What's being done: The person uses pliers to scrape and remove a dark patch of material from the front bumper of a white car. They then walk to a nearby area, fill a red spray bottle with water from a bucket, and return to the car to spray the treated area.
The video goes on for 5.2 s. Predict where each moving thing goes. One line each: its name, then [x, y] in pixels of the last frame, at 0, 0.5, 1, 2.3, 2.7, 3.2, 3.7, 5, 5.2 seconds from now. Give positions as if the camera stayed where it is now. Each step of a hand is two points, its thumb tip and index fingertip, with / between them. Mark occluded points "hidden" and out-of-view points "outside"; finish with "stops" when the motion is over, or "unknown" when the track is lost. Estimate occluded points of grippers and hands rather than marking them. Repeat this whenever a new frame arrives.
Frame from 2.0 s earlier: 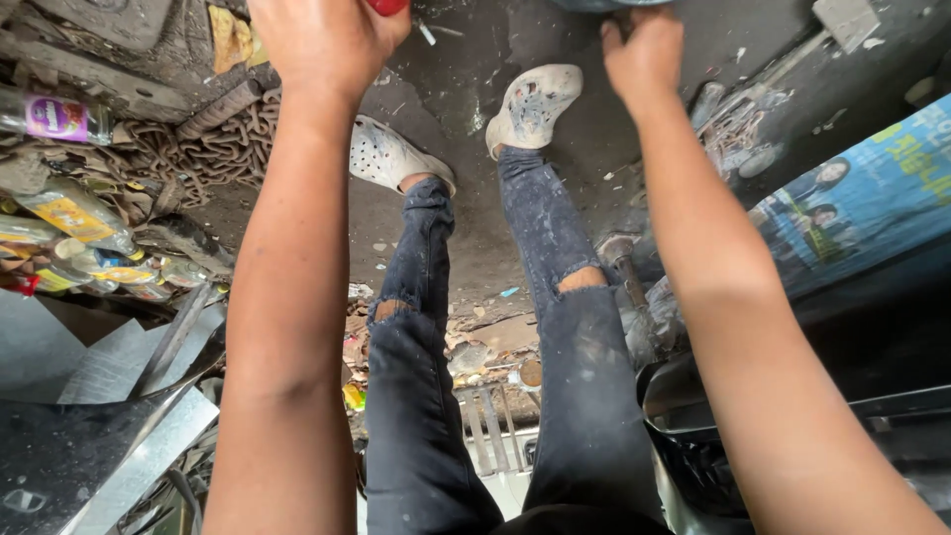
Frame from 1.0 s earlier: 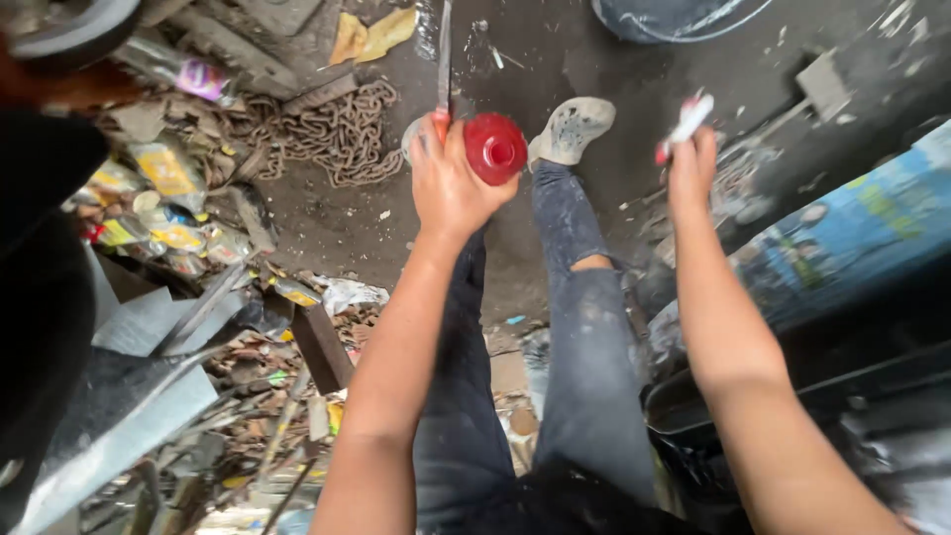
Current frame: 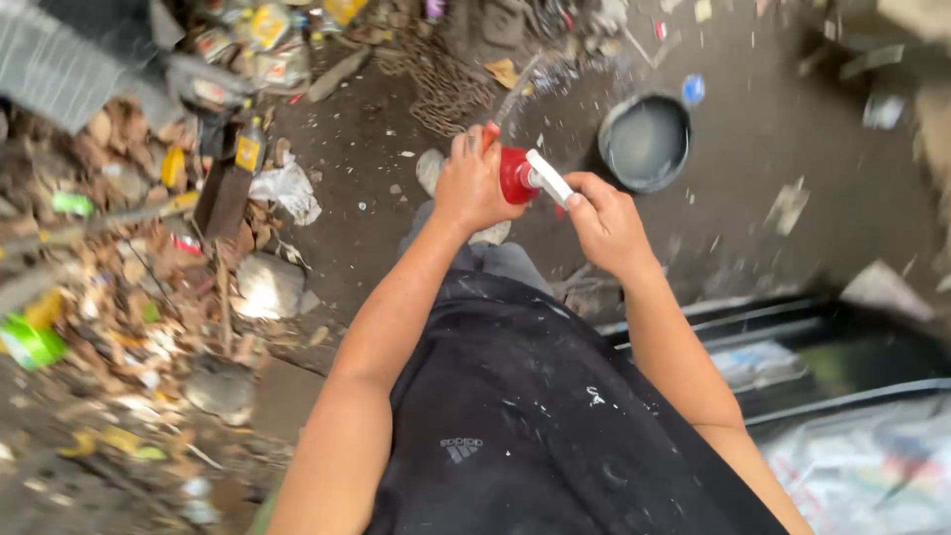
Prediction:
red plastic bottle: [516, 175] [335, 214] [150, 313] outside outside outside outside outside outside
white and red trigger spray head with tube: [548, 178] [315, 212] [95, 308] outside outside outside outside outside outside
long metal tool with red-orange handle: [504, 107] [260, 173] [88, 323] outside outside outside outside hidden hidden
left hand: [519, 200]/[497, 148] [361, 241]/[312, 224] [189, 326]/[127, 319] outside outside outside outside outside outside
right hand: [572, 198]/[559, 180] [318, 211]/[313, 184] [128, 323]/[86, 309] outside outside outside outside outside outside

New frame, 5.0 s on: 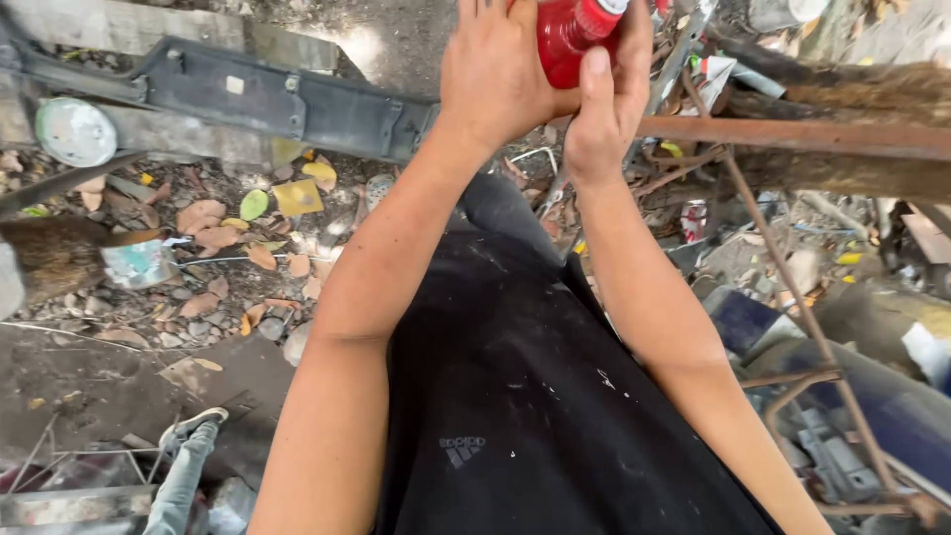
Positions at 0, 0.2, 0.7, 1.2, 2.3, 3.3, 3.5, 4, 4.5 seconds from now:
red plastic bottle: [571, 42] outside outside outside outside outside outside hidden hidden
white and red trigger spray head with tube: [609, 6] outside outside outside hidden hidden hidden hidden hidden
left hand: [579, 81]/outside outside outside outside outside outside outside outside outside
right hand: [585, 59]/outside outside outside outside unknown

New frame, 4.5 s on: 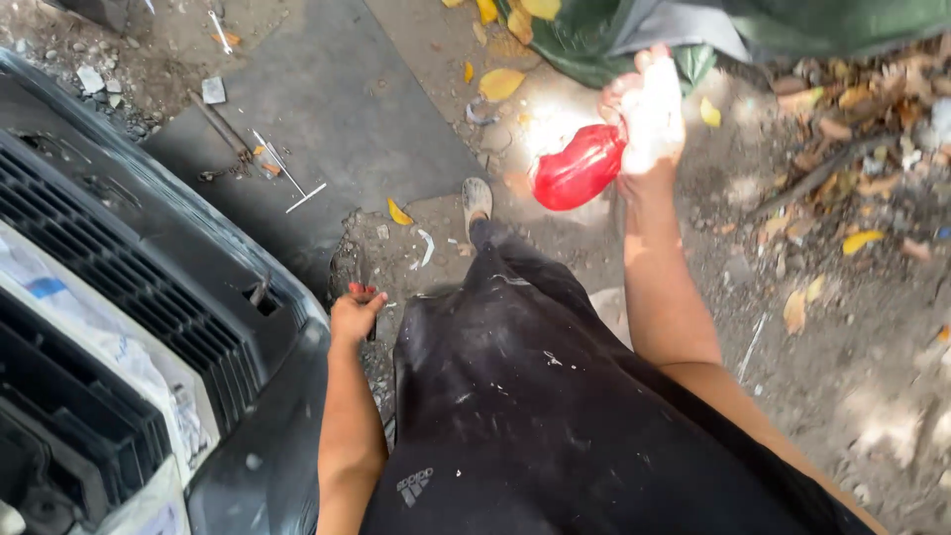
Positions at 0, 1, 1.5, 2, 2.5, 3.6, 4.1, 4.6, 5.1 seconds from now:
red plastic bottle: [576, 168] outside outside outside outside outside outside outside outside
white and red trigger spray head with tube: [654, 101] outside outside outside outside outside outside outside outside
long metal tool with red-orange handle: [360, 282] [160, 58] [120, 53] [27, 9] outside hidden hidden hidden hidden
left hand: [386, 299]/[374, 299] [181, 61]/[181, 81] [150, 34]/[155, 59] outside outside outside outside outside outside
right hand: [630, 94]/[653, 47] outside outside outside outside outside outside outside outside

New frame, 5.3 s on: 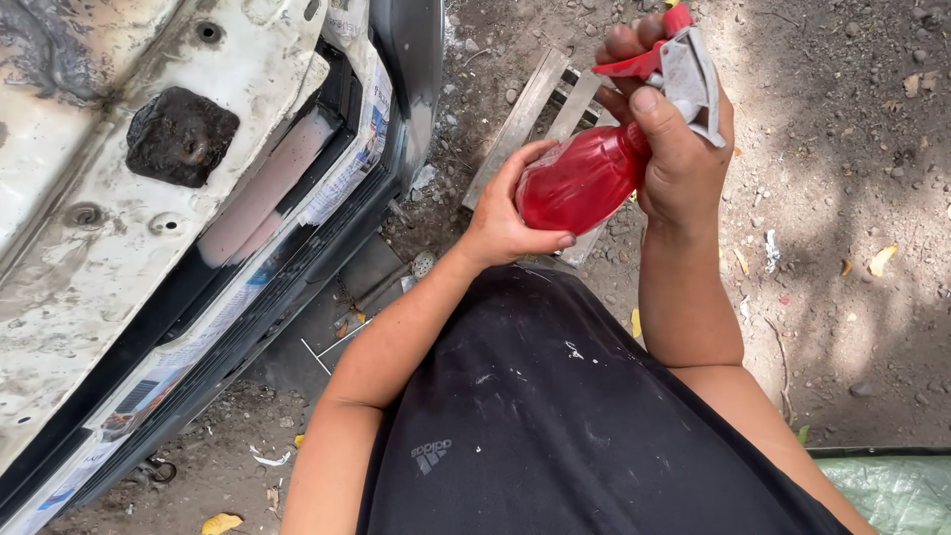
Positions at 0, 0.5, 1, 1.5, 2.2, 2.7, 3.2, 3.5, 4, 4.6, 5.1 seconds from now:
red plastic bottle: [580, 180] [569, 192] [563, 190] [579, 194] [627, 238] [615, 255] [609, 234] [590, 242] [584, 241] [583, 224] [552, 201]
white and red trigger spray head with tube: [685, 77] [686, 85] [671, 95] [716, 135] [708, 198] [659, 214] [662, 193] [654, 206] [652, 203] [674, 151] [616, 116]
left hand: [570, 240]/[549, 141] [488, 165]/[568, 166] [496, 174]/[558, 162] [508, 165]/[570, 161] [598, 251]/[613, 139] [606, 219]/[609, 183] [604, 178]/[599, 149] [607, 190]/[609, 162] [591, 180]/[613, 153] [580, 171]/[586, 121] [558, 234]/[532, 144]
right hand: [646, 96]/[662, 25] [645, 114]/[648, 37] [628, 120]/[641, 38] [674, 149]/[671, 104] [683, 237]/[658, 178] [626, 244]/[607, 200] [616, 220]/[604, 168] [605, 225]/[594, 185] [604, 215]/[598, 174] [656, 170]/[633, 110] [574, 158]/[592, 107]

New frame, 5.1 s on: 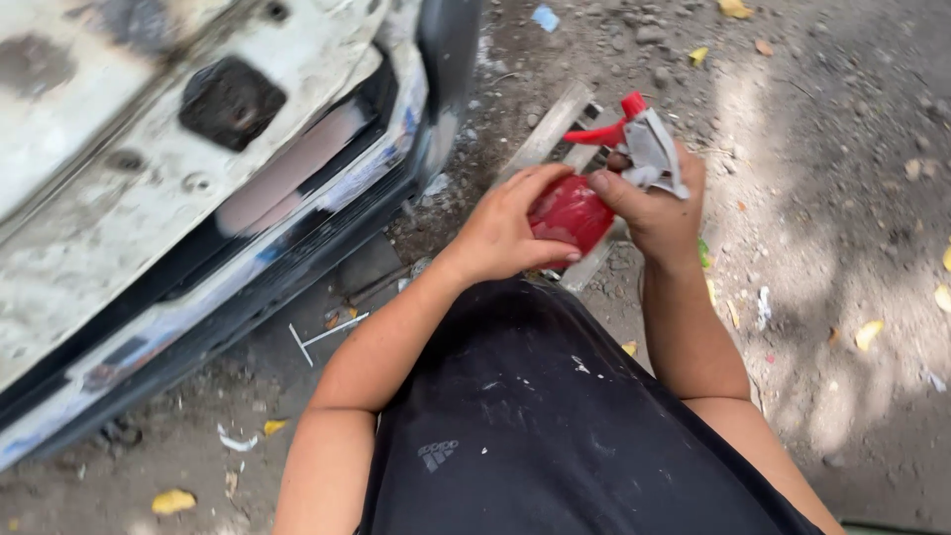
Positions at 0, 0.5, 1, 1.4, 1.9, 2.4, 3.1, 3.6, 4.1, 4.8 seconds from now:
red plastic bottle: [572, 217] [512, 230] [451, 239] [507, 253] [369, 312] [376, 347] [417, 345] [399, 355] [399, 351] [403, 343]
white and red trigger spray head with tube: [646, 146] [546, 126] [640, 28] [480, 156] [302, 274] [337, 297] [366, 305] [340, 319] [342, 318] [345, 306]
left hand: [573, 250]/[562, 160] [515, 268]/[515, 180] [479, 266]/[435, 211] [526, 290]/[495, 219] [403, 326]/[337, 299] [374, 334]/[356, 329] [442, 363]/[391, 328] [425, 370]/[370, 341] [426, 364]/[369, 338] [430, 358]/[373, 328]
right hand: [601, 179]/[623, 134] [565, 177]/[549, 122] [626, 81]/[632, 31] [492, 187]/[483, 160] [415, 245]/[393, 239] [402, 288]/[391, 293] [429, 251]/[414, 242] [310, 96]/[265, 105] [293, 141]/[219, 103] [314, 128]/[264, 72]

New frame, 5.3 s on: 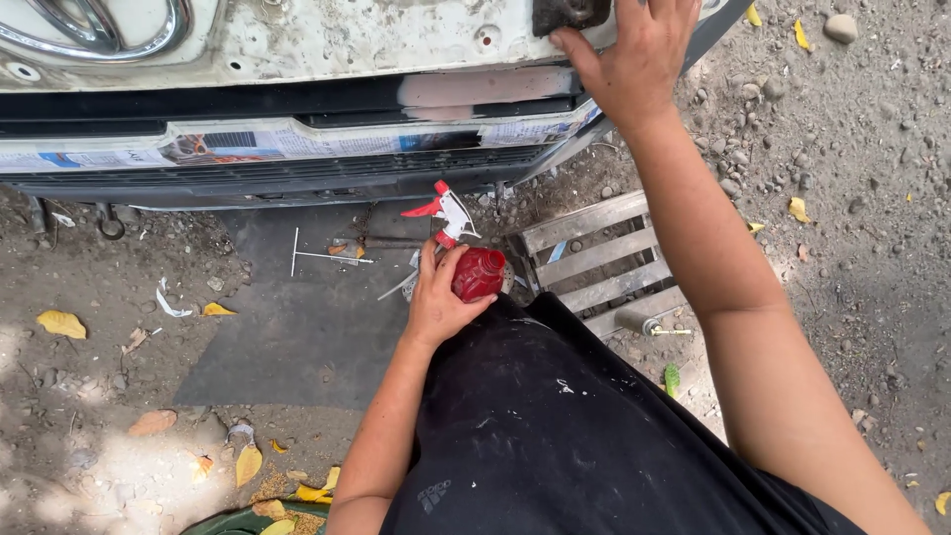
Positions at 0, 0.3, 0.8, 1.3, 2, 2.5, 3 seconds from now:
red plastic bottle: [477, 273] [482, 273] [480, 265] [457, 272] [477, 271] [437, 280] [447, 283]
white and red trigger spray head with tube: [452, 214] [455, 211] [447, 208] [484, 211] [451, 214] [400, 227] [413, 230]
left hand: [494, 301]/[464, 246] [499, 298]/[469, 243] [498, 291]/[464, 240] [478, 258]/[472, 243] [493, 298]/[464, 247] [460, 299]/[421, 255] [467, 303]/[430, 258]
right hand: [572, 50]/outside [580, 44]/outside [579, 63]/[599, 30] [502, 240]/[487, 247] [525, 222]/[515, 229] [533, 189]/[527, 190] [564, 36]/[579, 21]

